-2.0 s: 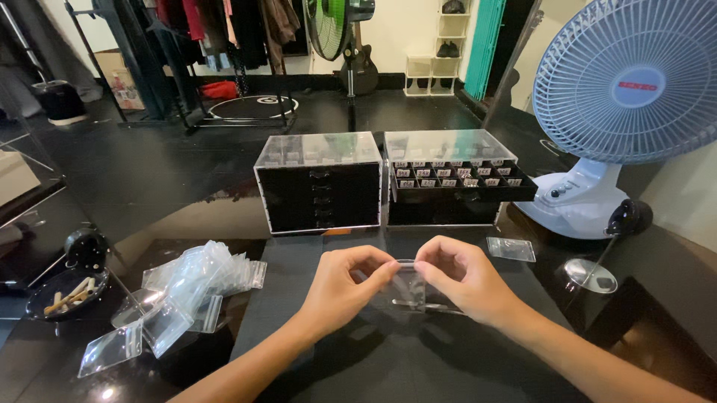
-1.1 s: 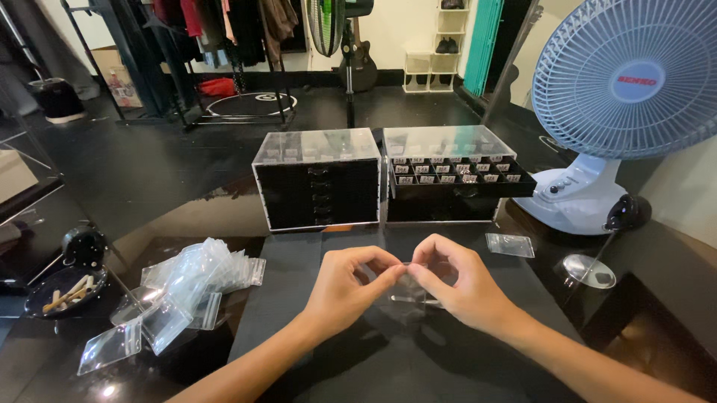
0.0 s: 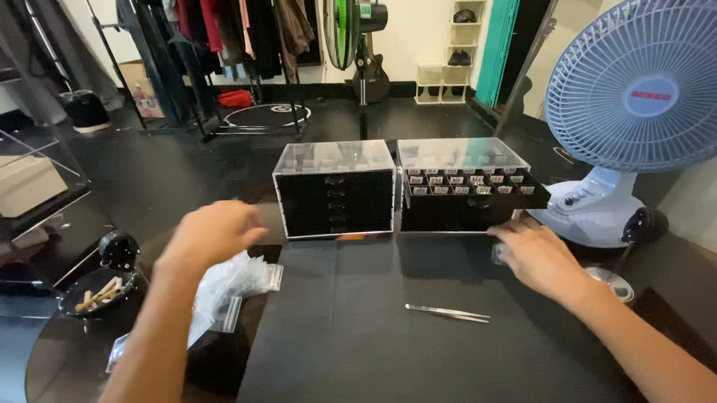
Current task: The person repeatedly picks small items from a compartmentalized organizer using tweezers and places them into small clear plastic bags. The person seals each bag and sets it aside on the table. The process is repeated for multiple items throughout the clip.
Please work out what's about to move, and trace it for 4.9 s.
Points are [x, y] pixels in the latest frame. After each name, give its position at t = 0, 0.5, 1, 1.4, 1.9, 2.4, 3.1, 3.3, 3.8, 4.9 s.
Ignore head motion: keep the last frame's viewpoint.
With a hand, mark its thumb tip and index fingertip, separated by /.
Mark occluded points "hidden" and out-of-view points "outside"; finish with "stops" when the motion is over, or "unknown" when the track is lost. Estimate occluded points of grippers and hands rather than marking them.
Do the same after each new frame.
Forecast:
metal tweezers: [448, 312] [448, 312] [448, 312] [448, 312] [448, 312] [448, 312] [448, 312] [448, 312] hidden [517, 170]
small clear zip bag: [501, 254] [522, 252] stops
small clear zip bag: hidden [260, 228] [413, 289] [419, 299] [416, 314] [417, 315] [430, 306] [411, 280] [386, 261] [387, 266]
left hand: [258, 230]/[253, 231] [262, 232]/[263, 222] [425, 305]/[421, 279] [416, 284]/[425, 295] [405, 283]/[413, 297] [417, 294]/[416, 297] [447, 311]/[438, 286] [425, 289]/[416, 267] [397, 272]/[392, 246] [400, 282]/[392, 255]
right hand: [499, 254]/[493, 233] [458, 269]/[453, 259] [427, 300]/[421, 303] [426, 297]/[433, 303] [419, 302]/[434, 314] [421, 298]/[418, 302] [420, 292]/[444, 295] [436, 275]/[436, 277] [447, 294]/[446, 294] [513, 175]/[512, 170]

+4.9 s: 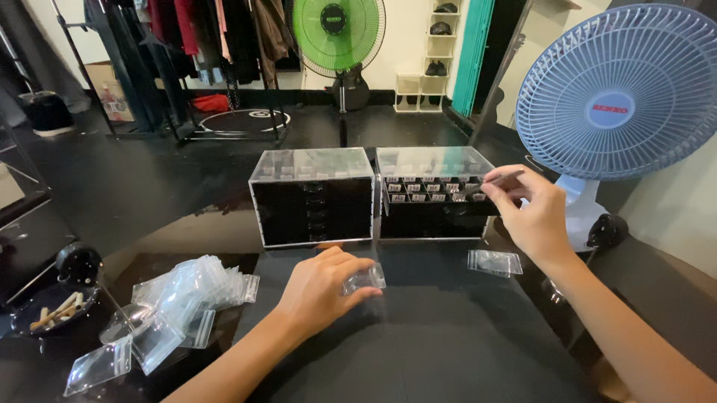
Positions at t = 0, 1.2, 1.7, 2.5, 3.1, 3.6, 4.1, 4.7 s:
metal tweezers: [488, 184] [443, 238] [418, 253] [426, 311] stops
small clear zip bag: [365, 279] [376, 286] [363, 267] [402, 296] [400, 300] [404, 289] [461, 276] hidden
left hand: [379, 294]/[370, 267] [394, 297]/[386, 275] [362, 262]/[361, 271] [398, 287]/[392, 293] [396, 291]/[393, 295] [396, 284]/[391, 292] [321, 247]/[310, 251] [213, 272]/[206, 253]
right hand: [486, 187]/[484, 183] [436, 241]/[441, 236] [430, 280]/[427, 275] [406, 285]/[410, 293] [404, 291]/[405, 298] [406, 283]/[408, 289] [460, 269]/[452, 270] [456, 278]/[449, 251]

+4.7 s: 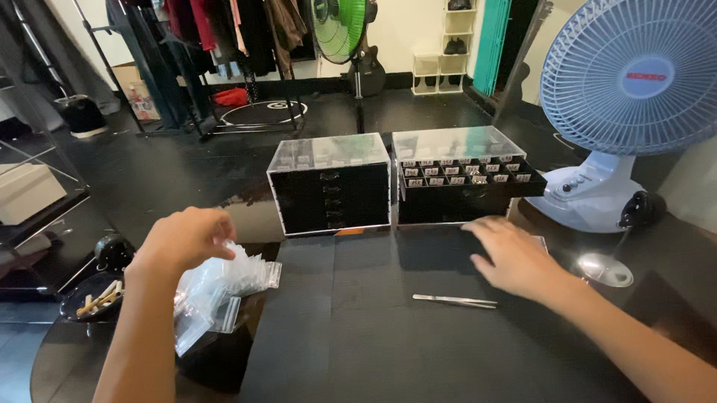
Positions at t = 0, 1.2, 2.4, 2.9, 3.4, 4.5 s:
metal tweezers: [454, 300] [454, 300] [454, 300] [438, 294] [512, 157] [514, 164]
small clear zip bag: hidden [423, 309] [406, 277] [384, 259] [386, 266] [392, 272]
left hand: [236, 257]/[229, 240] [416, 286]/[420, 300] [420, 291]/[418, 264] [396, 270]/[392, 246] [400, 277]/[396, 253] [406, 285]/[404, 260]
right hand: [476, 260]/[468, 232] [426, 294]/[437, 306] [426, 279]/[431, 284] [448, 296]/[456, 298] [524, 150]/[535, 124] [512, 163]/[518, 167]

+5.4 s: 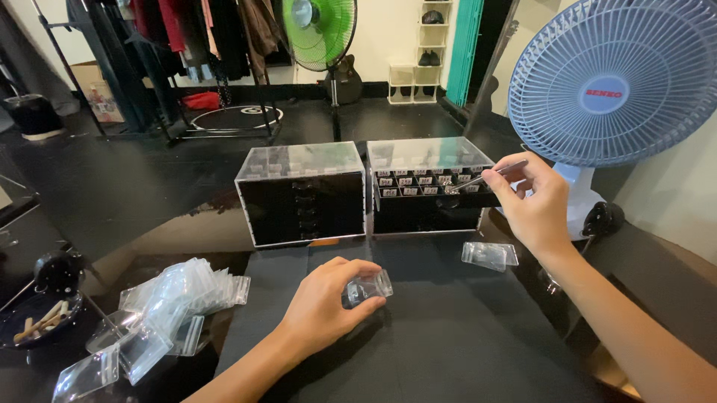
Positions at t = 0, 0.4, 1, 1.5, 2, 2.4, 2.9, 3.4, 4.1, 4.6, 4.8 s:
metal tweezers: [484, 178] [485, 177] [488, 175] [436, 237] [426, 229] [425, 250] [423, 282] [421, 322] stops
small clear zip bag: [367, 288] [367, 288] [368, 287] [368, 283] [358, 285] [385, 304] [392, 308] [397, 313] [455, 266] [481, 261] [492, 259]
left hand: [381, 301]/[379, 272] [381, 301]/[379, 273] [380, 301]/[378, 269] [382, 298]/[375, 270] [372, 286]/[369, 261] [379, 287]/[378, 268] [387, 298]/[387, 304] [388, 292]/[386, 296] [322, 261]/[306, 268] [203, 294]/[196, 264] [193, 277]/[196, 260]
right hand: [487, 172]/[493, 176] [486, 172]/[492, 177] [491, 169]/[497, 175] [438, 231]/[442, 231] [432, 255]/[432, 250] [410, 289]/[404, 291] [397, 293]/[396, 301] [402, 285]/[403, 295] [459, 254]/[447, 258] [443, 274]/[436, 252] [428, 289]/[413, 270]

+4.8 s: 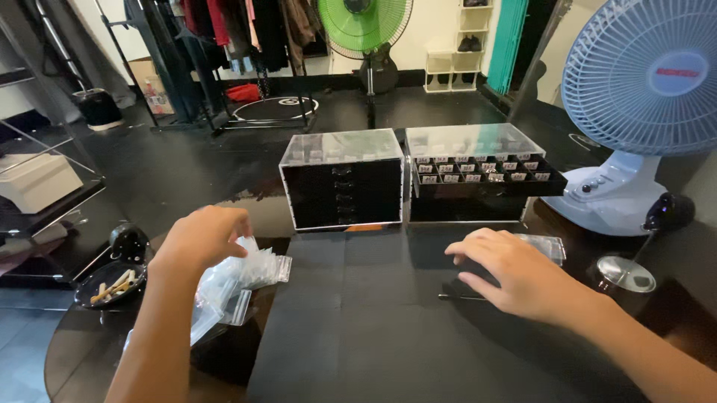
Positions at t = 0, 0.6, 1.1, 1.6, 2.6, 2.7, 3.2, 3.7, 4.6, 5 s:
small clear zip bag: hidden hidden hidden [248, 233] [424, 297] [423, 305] [427, 304] [427, 290] [427, 291] [394, 259]
left hand: [241, 254]/[244, 238] [238, 232]/[240, 227] [236, 259]/[230, 243] [228, 239]/[232, 229] [429, 282]/[436, 273] [431, 290]/[436, 288] [427, 286]/[424, 291] [449, 307]/[444, 277] [442, 306]/[442, 276] [403, 275]/[408, 244]
right hand: [468, 277]/[453, 257] [469, 275]/[455, 253] [471, 280]/[454, 261] [468, 282]/[455, 267] [439, 288]/[446, 305] [436, 294]/[443, 311] [428, 287]/[450, 303] [430, 292]/[445, 303] [434, 284]/[446, 300] [466, 292]/[461, 280]

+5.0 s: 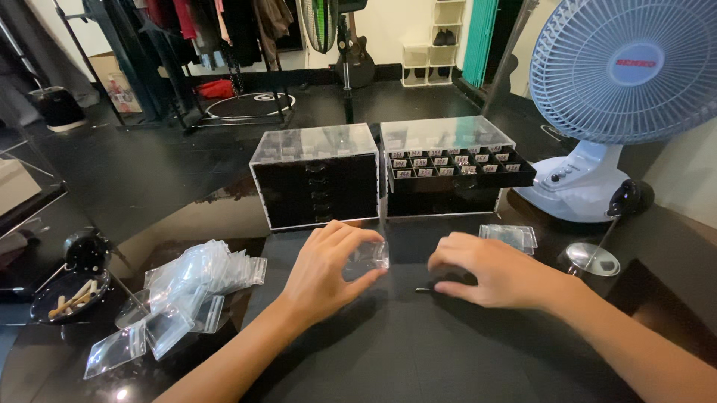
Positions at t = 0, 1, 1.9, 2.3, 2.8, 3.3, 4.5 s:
metal tweezers: [428, 290] [512, 150] [505, 155] [446, 213] [455, 200] [431, 304] [431, 304]
small clear zip bag: [369, 257] [373, 263] [373, 267] [375, 267] [376, 258] [400, 264] [405, 275]
left hand: [378, 274]/[381, 242] [388, 280]/[380, 250] [390, 285]/[383, 256] [393, 284]/[385, 252] [389, 268]/[374, 254] [388, 261]/[385, 264] [396, 272]/[395, 277]
right hand: [441, 288]/[436, 276] [528, 145]/[536, 145] [513, 152]/[524, 159] [462, 205]/[466, 204] [448, 223]/[447, 224] [416, 265]/[410, 258] [414, 267]/[417, 274]

